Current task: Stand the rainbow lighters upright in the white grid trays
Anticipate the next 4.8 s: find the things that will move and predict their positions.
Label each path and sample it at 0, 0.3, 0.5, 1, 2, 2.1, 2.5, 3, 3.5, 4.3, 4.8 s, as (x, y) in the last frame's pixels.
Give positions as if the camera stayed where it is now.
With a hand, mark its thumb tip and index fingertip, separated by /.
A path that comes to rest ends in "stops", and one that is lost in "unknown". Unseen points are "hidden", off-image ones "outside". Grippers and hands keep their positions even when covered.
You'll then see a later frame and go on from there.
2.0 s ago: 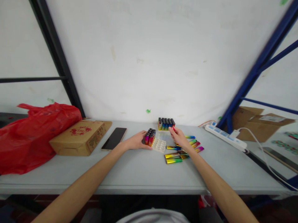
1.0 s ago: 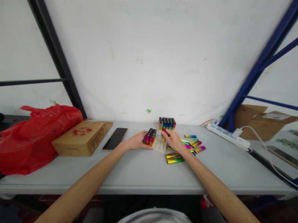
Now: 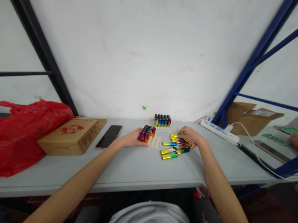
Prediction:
gold lighter: (181, 134) (173, 126) (172, 126) (165, 127) (166, 130) (165, 129) (158, 138) (153, 135) stops
blue and gold lighter: (185, 133) (185, 133) (185, 133) (185, 133) (185, 133) (185, 133) (185, 133) (185, 133) (181, 129) (170, 128) (166, 131)
right hand: (179, 135)/(178, 135) (174, 129)/(175, 129) (172, 122)/(174, 126) (162, 127)/(164, 133) (163, 128)/(167, 134) (162, 127)/(167, 133) (156, 132)/(163, 138) (152, 134)/(156, 137) (178, 128)/(177, 128) (169, 123)/(170, 127) (161, 128)/(166, 136)

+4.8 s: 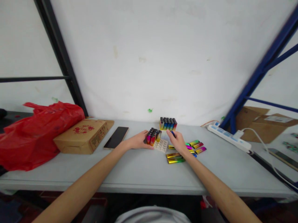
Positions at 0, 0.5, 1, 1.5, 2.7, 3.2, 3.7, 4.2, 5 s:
blue and gold lighter: (173, 134) (170, 133) (162, 137) (159, 136) (159, 137) (159, 137) (159, 137) (159, 137) hidden
green and gold lighter: (176, 160) (176, 160) (176, 160) (176, 160) (186, 151) (174, 130) (170, 135) (169, 134) (158, 139)
right hand: (167, 130)/(172, 139) (165, 132)/(167, 137) (161, 136)/(164, 140) (157, 138)/(160, 140) (187, 145)/(185, 143) (172, 122)/(171, 126) (168, 129)/(170, 138) (169, 127)/(166, 137) (157, 138)/(161, 141)

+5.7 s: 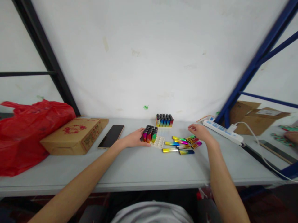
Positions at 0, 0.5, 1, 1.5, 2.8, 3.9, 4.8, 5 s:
green and gold lighter: (190, 138) (186, 133) (179, 125) (170, 130) (154, 138) (152, 139) stops
magenta and gold lighter: (181, 142) (181, 142) (181, 142) (181, 142) (181, 142) (179, 140) (167, 125) (168, 128)
right hand: (189, 129)/(188, 130) (181, 133)/(187, 131) (176, 125)/(178, 118) (169, 123)/(169, 135) (156, 135)/(158, 138) (180, 142)/(182, 140) (164, 124)/(166, 129) (163, 124)/(168, 132)

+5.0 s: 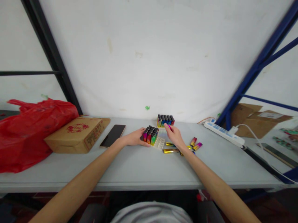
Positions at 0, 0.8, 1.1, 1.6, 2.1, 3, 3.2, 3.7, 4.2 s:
magenta and gold lighter: (169, 128) (163, 134) (162, 134) stops
gold lighter: (185, 148) (185, 148) (185, 148) (185, 148) (185, 148) (185, 148) (185, 146) (177, 129) (169, 131)
right hand: (164, 124)/(169, 133) (162, 129)/(162, 136) (160, 132)/(162, 137) (158, 136)/(161, 137) (177, 135)/(177, 135) (189, 138)/(188, 137) (183, 148)/(180, 145) (175, 127)/(175, 127) (165, 128)/(170, 136)

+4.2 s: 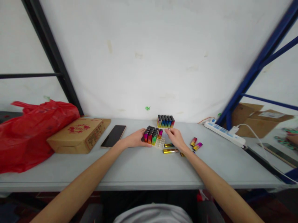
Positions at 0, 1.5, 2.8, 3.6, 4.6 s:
gold lighter: (169, 131) (161, 136) (159, 133) stops
left hand: (151, 147)/(152, 136) (151, 147)/(152, 135) (152, 147)/(152, 134) (150, 148)/(150, 132) (148, 144)/(147, 131)
right hand: (165, 128)/(170, 136) (159, 136)/(163, 139) (170, 129)/(171, 133) (172, 130)/(171, 136) (199, 132)/(198, 132)

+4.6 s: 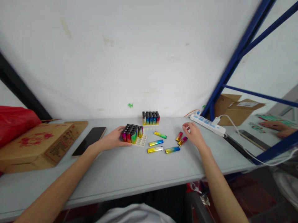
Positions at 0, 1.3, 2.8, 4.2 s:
blue and gold lighter: (172, 150) (172, 150) (157, 119) (150, 134)
left hand: (131, 144)/(131, 130) (132, 145)/(132, 133) (135, 145)/(134, 130) (137, 145)/(137, 134)
right hand: (184, 126)/(183, 126) (180, 141)/(186, 133) (157, 113)/(155, 118) (145, 131)/(151, 135)

